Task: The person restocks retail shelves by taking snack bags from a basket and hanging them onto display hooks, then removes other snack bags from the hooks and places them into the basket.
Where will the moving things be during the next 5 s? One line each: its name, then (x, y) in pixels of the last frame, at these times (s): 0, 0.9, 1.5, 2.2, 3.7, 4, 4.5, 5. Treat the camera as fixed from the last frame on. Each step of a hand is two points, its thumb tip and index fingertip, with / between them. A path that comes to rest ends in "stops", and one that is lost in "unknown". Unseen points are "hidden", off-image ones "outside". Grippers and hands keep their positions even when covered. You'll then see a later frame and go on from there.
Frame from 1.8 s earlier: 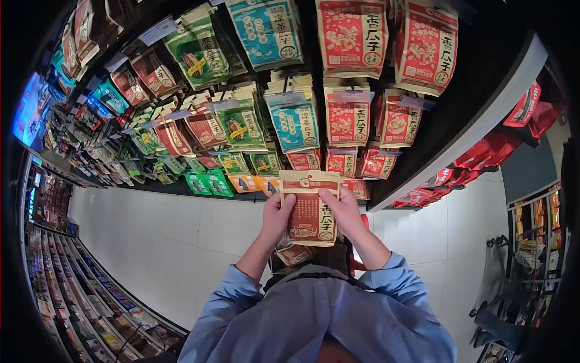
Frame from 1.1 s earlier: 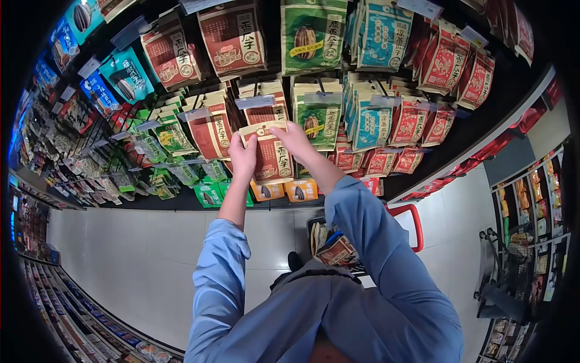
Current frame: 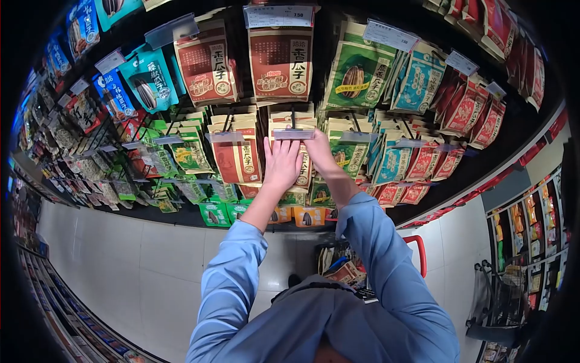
red and tan sunflower seed bag: (345, 272) (345, 272) (345, 272) (345, 272) (339, 276) (339, 273) (368, 256) (409, 242)
left hand: (301, 155)/(297, 137) (292, 157)/(277, 137) (291, 174)/(268, 157) (292, 177)/(286, 171) (306, 303)/(299, 298) (306, 301)/(299, 297) (366, 264)/(361, 252) (401, 224)/(409, 219)
right hand: (302, 134)/(298, 131) (360, 269)/(359, 269) (353, 267)/(353, 263) (358, 274)/(360, 271) (348, 269)/(350, 265) (348, 269)/(349, 268) (385, 248)/(383, 246) (428, 249)/(417, 241)

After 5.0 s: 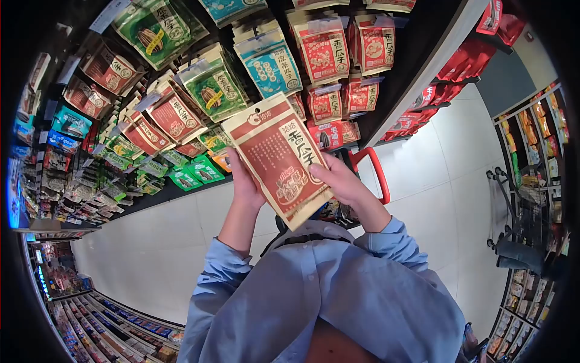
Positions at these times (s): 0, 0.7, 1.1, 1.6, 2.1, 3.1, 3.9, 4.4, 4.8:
red and tan sunflower seed bag: (175, 115) (175, 115) (175, 115) (175, 115) (175, 115) (175, 115) (180, 134) (135, 126) (129, 104)
red and tan sunflower seed bag: (278, 162) (227, 146) (188, 178) (135, 141) (83, 120) (86, 105) stops
left hand: (233, 145)/(264, 132) (186, 143)/(199, 133) (153, 169)/(168, 156) (100, 137)/(106, 129) (70, 128)/(57, 124) (114, 135)/(110, 126) (158, 150)/(158, 142) (114, 141)/(108, 129) (89, 73)/(83, 68)
right hand: (310, 167)/(301, 159) (239, 151)/(236, 140) (161, 186)/(154, 204) (109, 119)/(112, 118) (64, 112)/(66, 110) (148, 100)/(153, 98) (185, 138)/(190, 136) (115, 112)/(120, 105) (108, 86)/(109, 83)

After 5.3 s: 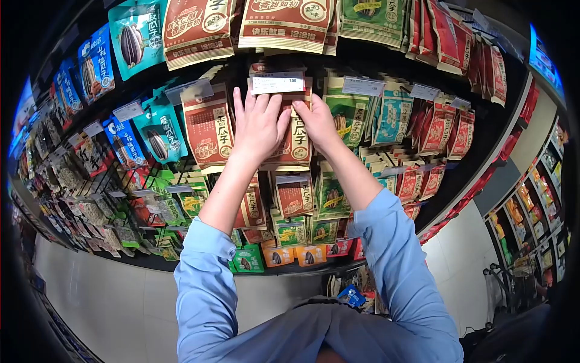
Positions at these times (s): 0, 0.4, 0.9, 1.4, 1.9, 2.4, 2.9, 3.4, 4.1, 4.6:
red and tan sunflower seed bag: (290, 129) (290, 132) (276, 127) stops
blue sunflower seed bag: (352, 296) (352, 296) (352, 296) (352, 296) (352, 296) (346, 300) (366, 287) (398, 260) (406, 259) (383, 245)
left hand: (288, 111)/(278, 95) (294, 112)/(285, 95) (290, 144)/(286, 121) (303, 301)/(297, 296) (340, 321)/(332, 316) (333, 327)/(327, 322) (347, 303)/(339, 290) (372, 261)/(373, 258) (394, 267)/(393, 262) (383, 257)/(379, 250)
right hand: (296, 101)/(290, 94) (293, 100)/(287, 92) (324, 156)/(328, 143) (381, 316)/(382, 319) (368, 297)/(368, 298) (360, 300)/(361, 298) (374, 281)/(373, 279) (417, 227)/(413, 227) (426, 233)/(418, 232) (434, 251)/(427, 258)

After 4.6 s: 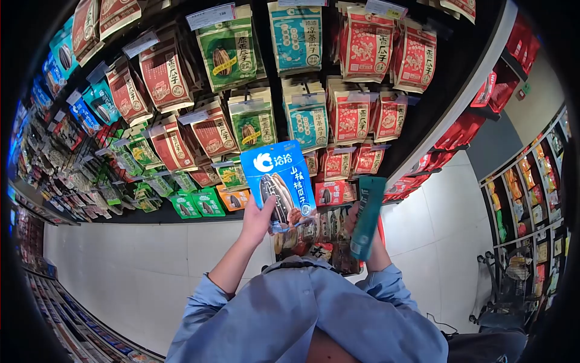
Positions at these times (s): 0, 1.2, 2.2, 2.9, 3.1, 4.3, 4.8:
blue sunflower seed bag: (279, 184) (302, 219) (186, 246) (164, 250) (150, 247) (118, 233) (105, 212)
teal sunflower seed bag: (366, 218) hidden (206, 274) (187, 269) (168, 268) hidden (115, 253)
black shopping basket with red handle: (319, 240) (319, 240) (292, 251) (236, 259) (216, 259) (182, 249) (182, 249)
left hand: (273, 197)/(274, 190) (283, 224)/(291, 223) (175, 251)/(182, 247) (153, 257)/(161, 253) (140, 253)/(147, 250) (108, 235)/(114, 231) (99, 225)/(96, 215)
right hand: (368, 204)/(356, 211) (326, 206)/(316, 208) (360, 231)/(363, 226) (275, 242)/(280, 240) (247, 244)/(251, 240) (120, 215)/(119, 213) (110, 220)/(109, 215)

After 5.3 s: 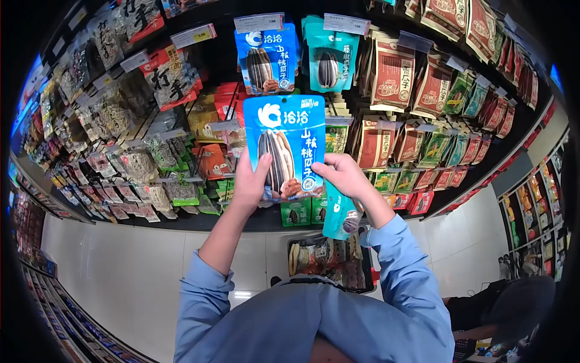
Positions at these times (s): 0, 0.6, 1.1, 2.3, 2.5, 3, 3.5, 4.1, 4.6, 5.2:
blue sunflower seed bag: (285, 147) (270, 65) (273, 64) (261, 66) stops
teal sunflower seed bag: (343, 211) (299, 136) (295, 136) (332, 103) (342, 83) (347, 70) (341, 65) hidden hidden hidden
left hand: (268, 155)/(267, 142) (242, 62)/(247, 60) (278, 61)/(268, 38) (323, 101)/(310, 83) (351, 84)/(346, 56) (360, 58)/(352, 37) (350, 60)/(345, 38) (296, 256)/(294, 251) (284, 264)/(280, 259) (260, 275)/(256, 270)
right hand: (313, 168)/(309, 163) (284, 71)/(284, 86) (286, 74)/(285, 89) (350, 100)/(341, 99) (358, 80)/(348, 78) (361, 62)/(351, 62) (359, 73)/(362, 72) (356, 264)/(357, 266) (331, 247)/(335, 249) (300, 251)/(302, 254)

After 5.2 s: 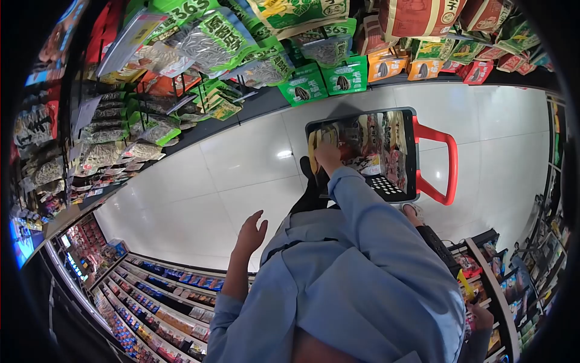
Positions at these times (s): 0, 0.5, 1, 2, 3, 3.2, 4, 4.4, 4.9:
yellow-taped twin pack of sunflower seeds: (319, 147) (339, 160) (366, 204) (382, 254) (86, 240) (90, 252) (119, 238) (120, 229) (86, 219)
left hand: (265, 222)/(261, 211) (288, 206)/(283, 192) (338, 214)/(324, 163) (269, 300)/(299, 234) (163, 278)/(118, 273) (145, 283)/(107, 277) (151, 258)/(167, 267) (138, 243)/(143, 232) (108, 254)/(106, 219)
right hand: (317, 150)/(321, 151) (343, 161)/(348, 160) (385, 211)/(390, 210) (468, 267)/(446, 257) (102, 277)/(94, 248) (93, 276)/(86, 243) (98, 245)/(99, 236) (87, 236)/(90, 213) (68, 237)/(64, 219)

